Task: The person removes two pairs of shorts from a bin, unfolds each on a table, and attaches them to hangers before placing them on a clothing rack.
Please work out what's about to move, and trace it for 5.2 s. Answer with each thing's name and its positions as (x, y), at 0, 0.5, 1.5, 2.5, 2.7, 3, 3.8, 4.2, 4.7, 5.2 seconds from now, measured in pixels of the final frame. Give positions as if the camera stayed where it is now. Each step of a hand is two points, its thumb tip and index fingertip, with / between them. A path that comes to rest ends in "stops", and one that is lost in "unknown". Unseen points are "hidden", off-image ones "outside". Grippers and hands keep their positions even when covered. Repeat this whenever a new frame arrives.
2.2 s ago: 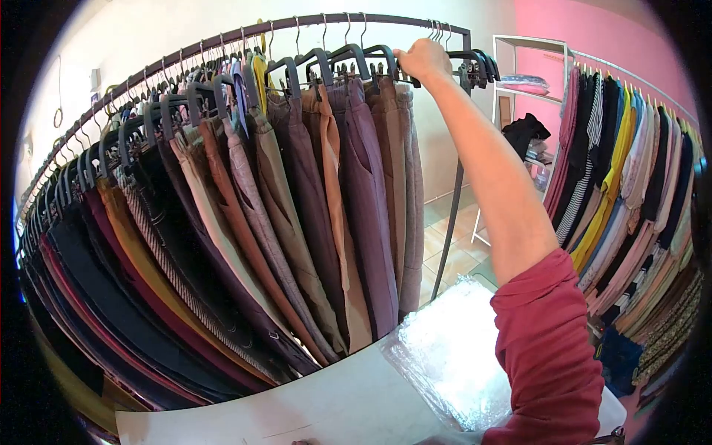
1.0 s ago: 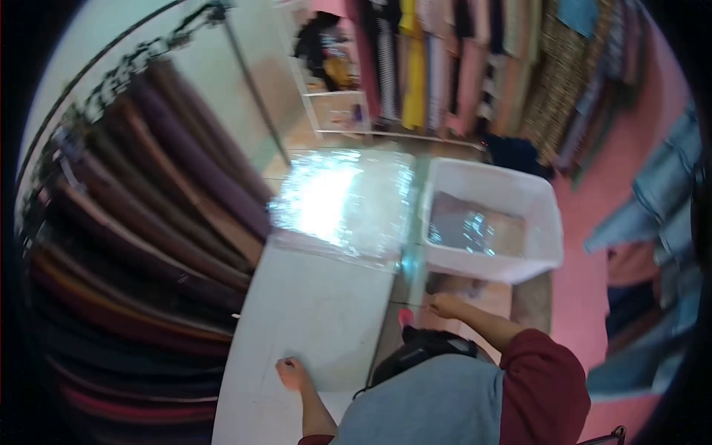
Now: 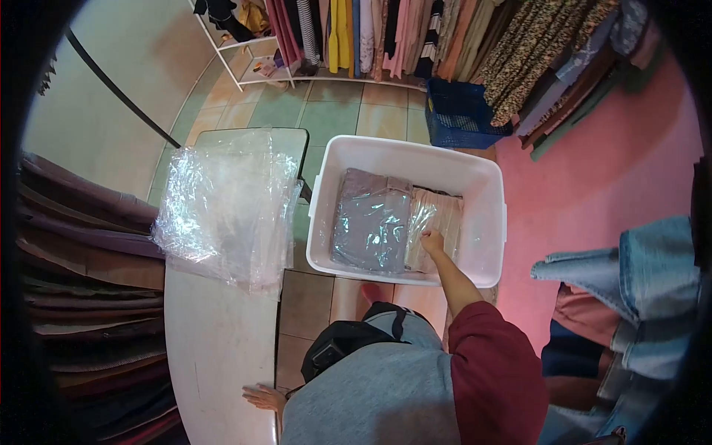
gray cargo pants: (372, 220) (369, 220) (378, 207) (192, 411) (224, 402) (228, 395) (236, 388) (233, 369) (233, 328) (217, 347)
clear plastic bag: (372, 222) (369, 221) (374, 211) (191, 418) (219, 412) (222, 406) (224, 400) (231, 396) (230, 425) (211, 439)
left hand: (255, 384)/(241, 388) (270, 380)/(252, 387) (276, 380)/(255, 385) outside/(236, 443) outside/(240, 435) (240, 436)/(243, 431) (241, 435)/(246, 432) (233, 437)/(237, 434) outside outside
right hand: (421, 235)/(424, 233) (395, 228)/(410, 222) (401, 195)/(407, 187) (213, 422)/(198, 424) (254, 418)/(236, 418) (231, 365)/(220, 362) (218, 365)/(221, 354) (217, 339)/(221, 336) (219, 298)/(224, 292) (193, 399)/(173, 390)

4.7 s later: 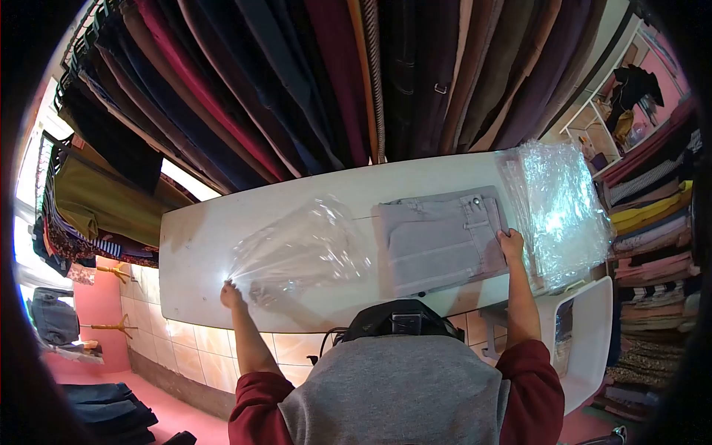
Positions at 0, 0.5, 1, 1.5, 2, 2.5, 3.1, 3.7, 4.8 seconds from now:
gray cargo pants: (443, 239) (447, 240) (447, 240) (447, 240) (447, 240) (447, 240) (447, 240) (447, 240) (428, 241)
clear plastic bag: (300, 254) (306, 248) (309, 246) (310, 247) (313, 245) (354, 237) (550, 207) (552, 211) (561, 212)
left hand: (225, 279)/(231, 277) (285, 301)/(288, 310) (289, 300)/(277, 278) (275, 231)/(259, 214) (275, 231)/(258, 214) (250, 244)/(236, 240) (286, 272)/(268, 270) (315, 281)/(292, 282) (353, 239)/(357, 235)
right hand: (500, 233)/(505, 235) (381, 229)/(392, 201) (330, 281)/(328, 251) (315, 225)/(319, 199) (348, 244)/(363, 227) (399, 233)/(408, 230) (599, 220)/(599, 228) (593, 207)/(599, 215) (494, 250)/(508, 241)

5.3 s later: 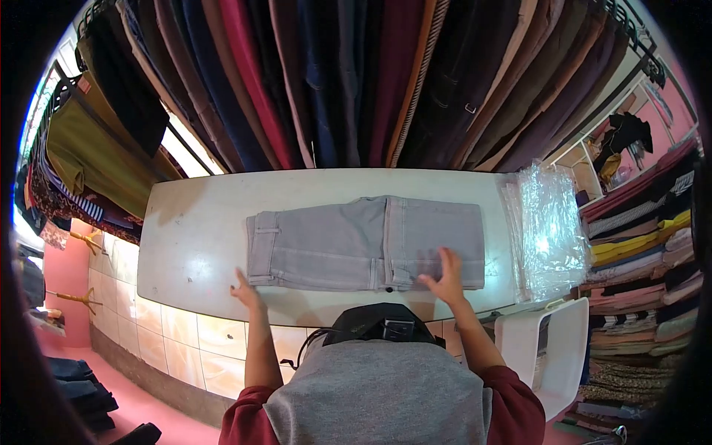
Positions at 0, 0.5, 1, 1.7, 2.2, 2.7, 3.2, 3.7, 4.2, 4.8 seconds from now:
gray cargo pants: (365, 244) (331, 257) (324, 281) (323, 306) (406, 381) (417, 362) (428, 373) (409, 283) (388, 256) (386, 235)
left hand: (239, 269)/(235, 283) (237, 269)/(215, 257) (199, 260)/(183, 272) (261, 310)/(250, 313) (418, 377)/(410, 385) (319, 375)/(315, 374) (340, 375)/(326, 381) (316, 239)/(297, 239) (362, 264)/(349, 236) (363, 253)/(349, 228)
right hand: (422, 277)/(443, 248) (410, 263)/(415, 256) (474, 337)/(495, 349) (431, 338)/(432, 330) (414, 387)/(406, 370) (516, 361)/(521, 353) (538, 379)/(542, 357) (539, 231)/(538, 231) (432, 282)/(452, 261) (434, 271)/(453, 251)

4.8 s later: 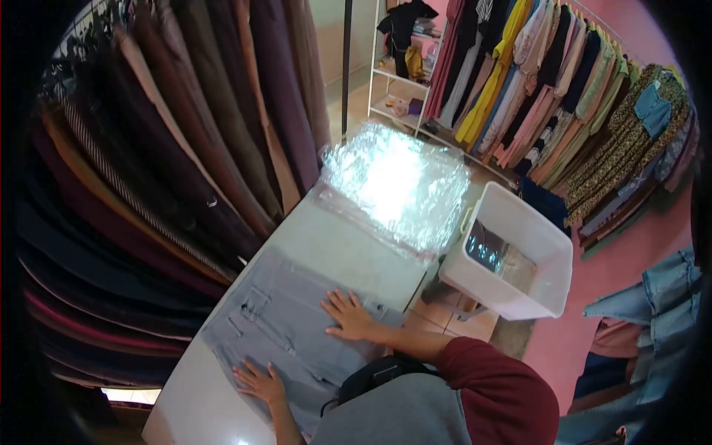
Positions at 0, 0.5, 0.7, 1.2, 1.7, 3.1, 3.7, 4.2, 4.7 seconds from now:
gray cargo pants: (291, 334) (291, 334) (291, 334) (291, 334) (291, 334) (291, 334) (304, 359) stops
black clip hanger: hidden hidden hidden outside outside (347, 200) (256, 320) (232, 323) (227, 314)
left hand: (273, 365)/(246, 359) (302, 313)/(274, 315) (304, 313)/(275, 313) (304, 301)/(275, 306) (302, 297)/(273, 304) (298, 323)/(274, 318) (283, 410)/(258, 410) (210, 373)/(208, 369) (209, 363)/(208, 360)
right hand: (327, 329)/(324, 300) (378, 158)/(372, 154) (375, 50)/(373, 43) outside outside (416, 183)/(417, 192) (295, 281)/(309, 288) (260, 279)/(272, 286) (251, 276)/(257, 273)

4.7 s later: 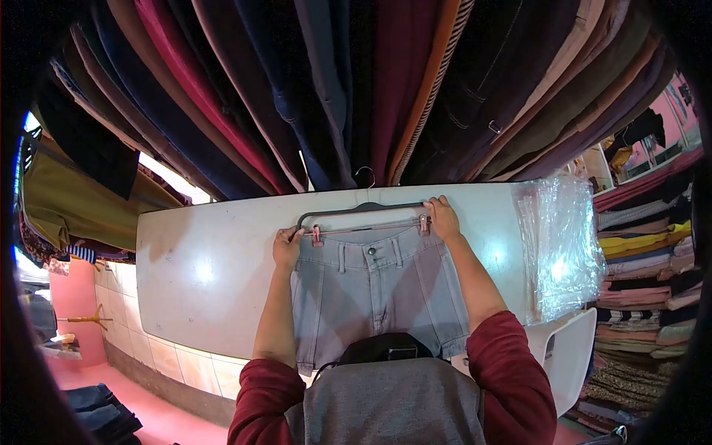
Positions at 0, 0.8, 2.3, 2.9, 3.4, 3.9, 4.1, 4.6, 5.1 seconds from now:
left hand: (302, 232)/(301, 227) (312, 228)/(297, 230) (300, 240)/(301, 239) (292, 242)/(295, 242) (289, 243)/(288, 241) (422, 218)/(417, 193) (419, 223)/(415, 202) (421, 208)/(415, 202) (419, 202)/(413, 195)
right hand: (427, 204)/(431, 204) (420, 216)/(428, 203) (298, 227)/(302, 218) (298, 236)/(300, 227) (395, 222)/(402, 203) (431, 220)/(432, 215) (428, 218)/(432, 212) (435, 215)/(436, 211) (433, 226)/(435, 219)

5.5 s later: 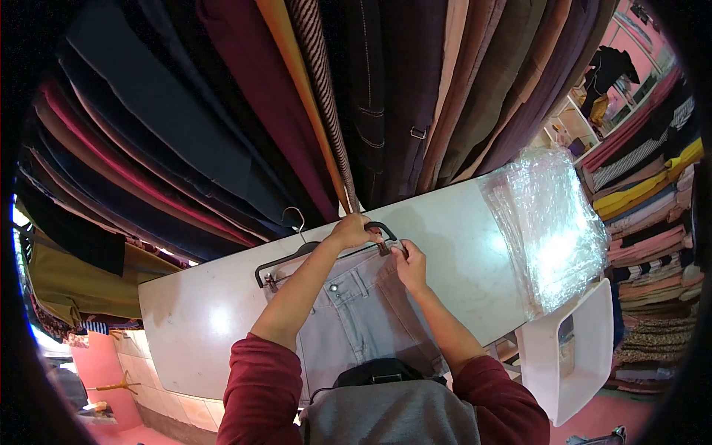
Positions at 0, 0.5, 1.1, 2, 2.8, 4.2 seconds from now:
gray cargo pants: (356, 314) (354, 330) (350, 380) hidden (423, 377) (482, 314)
black clip hanger: (311, 247) (309, 256) (298, 315) hidden (555, 414) (581, 318)
left hand: (379, 241)/(372, 233) (362, 282)/(352, 261) (293, 377)/(271, 370) (376, 386)/(325, 406) (361, 398)/(341, 402) (411, 347)/(386, 319)
right hand: (395, 248)/(398, 244) (360, 249)/(370, 237) (361, 320)/(376, 306) unknown

